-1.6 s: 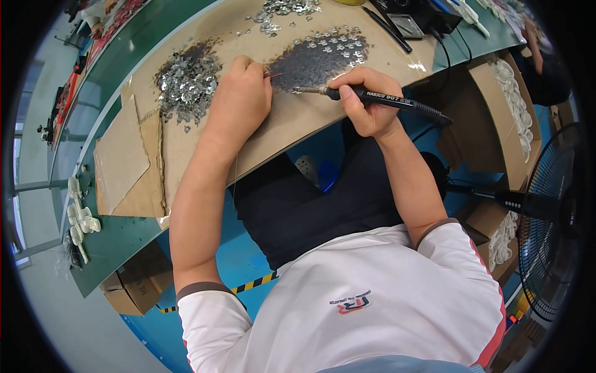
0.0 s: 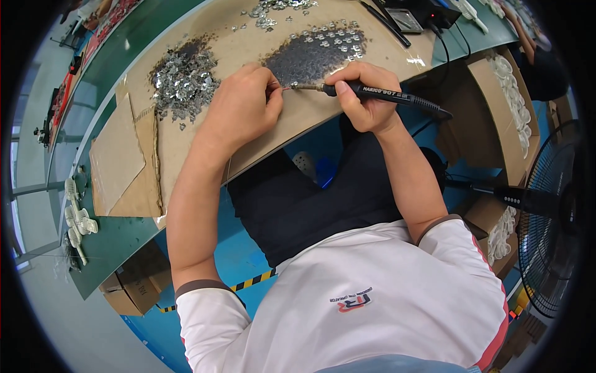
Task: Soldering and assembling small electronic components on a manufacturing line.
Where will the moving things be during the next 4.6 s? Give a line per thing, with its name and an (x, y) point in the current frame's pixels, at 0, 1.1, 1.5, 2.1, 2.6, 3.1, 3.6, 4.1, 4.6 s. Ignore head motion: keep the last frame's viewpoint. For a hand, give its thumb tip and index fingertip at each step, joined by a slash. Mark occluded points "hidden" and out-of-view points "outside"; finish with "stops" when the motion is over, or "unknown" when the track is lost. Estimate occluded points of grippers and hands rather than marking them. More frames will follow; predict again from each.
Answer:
black soldering iron: (359, 91) (360, 84) (357, 85) (351, 64) (337, 88) (334, 95) (344, 78) (408, 30) (431, 10)
small motor with red wire: (276, 90) (273, 89) (269, 87) (262, 86) (256, 84) (238, 93) outside outside outside
thin solder wire: (229, 168) (228, 169) (227, 167) (224, 163) (222, 159) (225, 167) (228, 174) (231, 183) hidden
right hand: (341, 83)/(334, 81) (347, 71)/(338, 70) (344, 74)/(335, 73) (333, 60)/(323, 51) (310, 75)/(299, 65) (312, 80)/(303, 70) (320, 66)/(317, 45) (393, 12)/(383, 7) outside

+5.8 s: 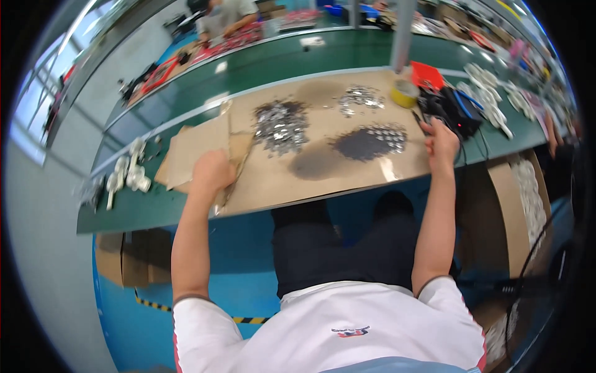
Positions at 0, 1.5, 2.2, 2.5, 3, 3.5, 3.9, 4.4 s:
thin pale cardboard sheet: (194, 149) (135, 341) hidden hidden outside outside hidden hidden
brown corrugated cardboard sheet: (233, 159) (233, 159) (233, 159) (233, 159) (233, 159) (233, 159) (206, 153) (191, 140)
left hand: (225, 164)/(221, 164) outside unknown
right hand: (434, 117)/(430, 118) (277, 183)/(282, 184) (274, 182)/(277, 178) (276, 179)/(279, 176) (277, 185)/(279, 181) (269, 201)/(270, 199) (268, 205)/(269, 205) (243, 194)/(243, 185)

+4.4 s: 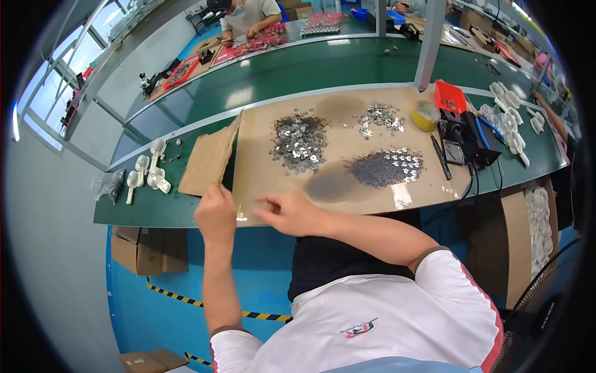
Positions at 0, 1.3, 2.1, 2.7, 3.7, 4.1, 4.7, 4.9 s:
brown corrugated cardboard sheet: (210, 160) (320, 78) (328, 80) (335, 76) (342, 68) (343, 68) (348, 66) (349, 66)
left hand: (223, 188)/(220, 192) (263, 106)/(259, 112) (297, 99)/(292, 90) (302, 93)/(300, 87) (313, 89)/(315, 85) (311, 86)/(312, 84) (319, 87)/(322, 80) (320, 86)/(322, 80)
right hand: (259, 212)/(260, 201) (349, 68)/(357, 70) (343, 32)/(344, 34) stops

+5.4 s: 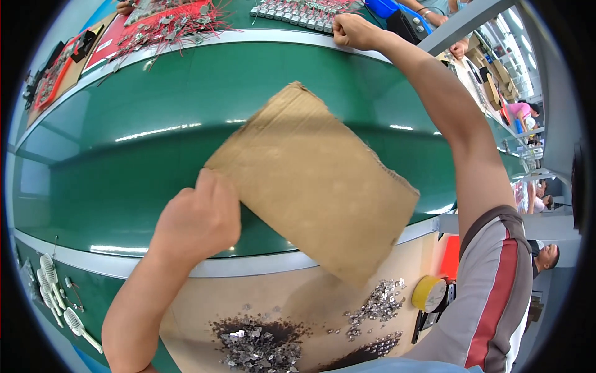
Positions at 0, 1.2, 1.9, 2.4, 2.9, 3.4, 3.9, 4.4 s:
brown corrugated cardboard sheet: (312, 179) (317, 166) (324, 147) (337, 148) (348, 150) (353, 133) (355, 144) (369, 158)
sheet stacked with red-wired motors: (298, 11) (346, 62) (351, 64) (362, 66) (371, 67) (381, 73) (393, 98) (402, 117)
left hand: (215, 204)/(212, 201) (284, 141)/(272, 117) (318, 133)/(303, 105) (327, 129)/(314, 122) (324, 135)/(285, 106) (309, 108)/(279, 100) (284, 104)/(281, 111) (302, 115)/(299, 126)
right hand: (339, 35)/(341, 33) (347, 101)/(357, 114) (372, 93)/(371, 87) (375, 96)/(370, 89) (384, 97)/(380, 87) (384, 107)/(381, 96) (379, 136)/(380, 124) (384, 158)/(384, 141)

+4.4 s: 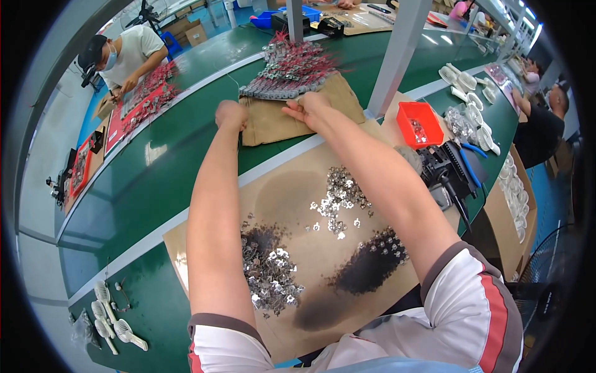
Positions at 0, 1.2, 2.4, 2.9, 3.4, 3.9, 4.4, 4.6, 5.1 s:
thin solder wire: hidden (257, 157) (232, 172) (239, 168) (236, 169) (230, 189) (225, 198) (227, 198) hidden
brown corrugated cardboard sheet: (300, 112) (312, 113) (291, 118) (300, 111) (300, 119) (282, 124) (271, 129) (273, 125) (240, 131)
sheet stacked with red-wired motors: (289, 72) (306, 81) (293, 106) (300, 99) (299, 106) (282, 112) (272, 116) (274, 113) (240, 113)
left hand: (241, 112)/(242, 119) (263, 99)/(261, 107) (233, 113)/(235, 119) (238, 108)/(241, 112) (261, 112)/(259, 114) (240, 116)/(238, 119) (228, 126)/(226, 130) (231, 121)/(231, 126) (186, 131)/(185, 137)
right hand: (299, 102)/(296, 94) (298, 55)/(307, 45) (294, 59)/(295, 53) (306, 70)/(312, 68) (302, 77)/(313, 76) (283, 81)/(297, 80) (289, 86)/(302, 84) (293, 81)/(301, 84) (257, 74)/(263, 71)

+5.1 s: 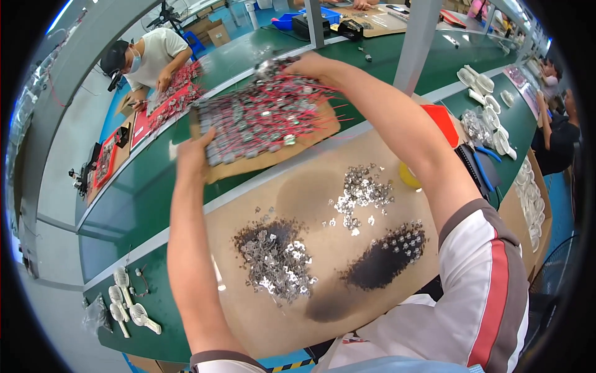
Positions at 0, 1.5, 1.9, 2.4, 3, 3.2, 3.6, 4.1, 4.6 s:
brown corrugated cardboard sheet: (264, 131) (184, 301) (185, 307) (185, 302) (187, 297) stops
sheet stacked with red-wired motors: (264, 114) (184, 289) (184, 296) (186, 291) (184, 286) stops
small motor with red wire: (368, 58) hidden hidden hidden (238, 243) (166, 338) hidden hidden hidden
left hand: (212, 130)/(212, 134) (169, 342)/(178, 342) (182, 354)/(194, 359) (186, 344)/(192, 345) (202, 343)/(196, 336) (199, 346)/(196, 338) (194, 345)/(192, 339) (199, 344)/(191, 339) (203, 341)/(209, 340)
right hand: (279, 77)/(285, 74) (433, 94)/(432, 96) (388, 63)/(386, 58) (418, 47)/(415, 43) (256, 305)/(242, 301) (173, 313)/(162, 300) (208, 243)/(182, 229) (202, 234)/(186, 233) (192, 254)/(186, 251)

